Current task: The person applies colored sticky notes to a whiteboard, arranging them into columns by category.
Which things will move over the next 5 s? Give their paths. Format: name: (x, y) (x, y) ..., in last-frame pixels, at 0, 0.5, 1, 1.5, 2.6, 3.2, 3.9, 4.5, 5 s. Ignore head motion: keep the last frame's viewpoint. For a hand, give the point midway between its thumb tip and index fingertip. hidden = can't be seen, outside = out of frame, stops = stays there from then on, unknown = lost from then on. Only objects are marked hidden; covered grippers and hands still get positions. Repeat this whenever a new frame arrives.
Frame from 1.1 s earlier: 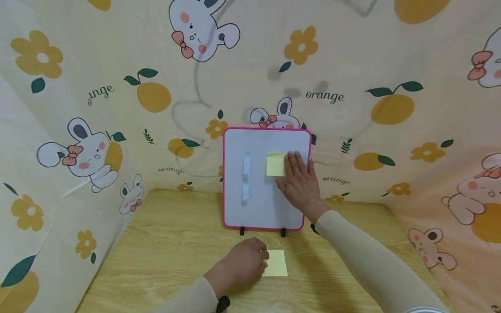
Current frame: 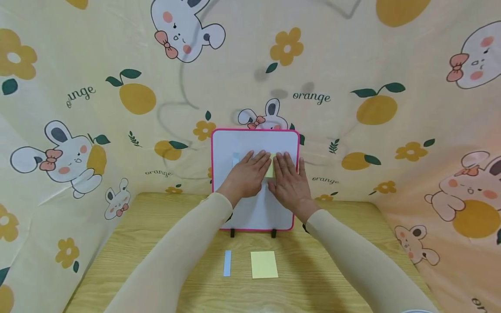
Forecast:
left hand: (271, 172) (257, 170) (258, 170) (262, 170) (261, 185) (261, 188) (254, 208) (255, 254) (260, 272)
right hand: (276, 170) (271, 169) (277, 167) (278, 167) (276, 183) (278, 185) (277, 196) (279, 237) (274, 269)

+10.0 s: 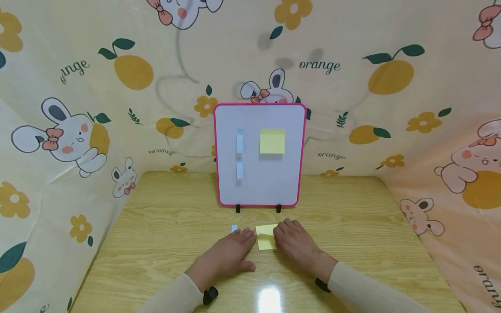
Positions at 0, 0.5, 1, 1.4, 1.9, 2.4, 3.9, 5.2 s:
yellow square sticky note: (267, 230) (267, 231) (267, 230) (268, 224) (268, 219) (274, 207) (270, 162) (270, 167)
left hand: (260, 250) (269, 261) stops
right hand: (284, 238) (283, 237) (284, 231) (283, 222) (285, 215) (290, 207) (285, 167) (281, 172)

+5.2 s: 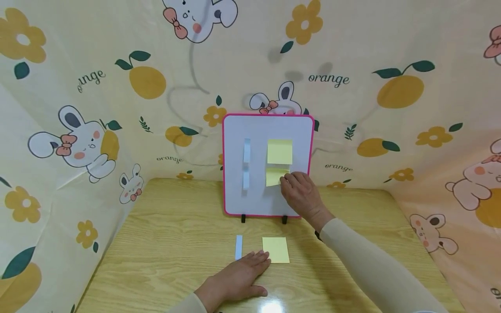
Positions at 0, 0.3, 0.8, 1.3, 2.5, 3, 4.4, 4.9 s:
left hand: (274, 275) (274, 275) (274, 276) (274, 276) (277, 196) (284, 186) (274, 186) (273, 194)
right hand: (288, 182) (282, 189) (279, 183) (283, 182) (287, 184) (286, 185) (286, 184) (289, 196)

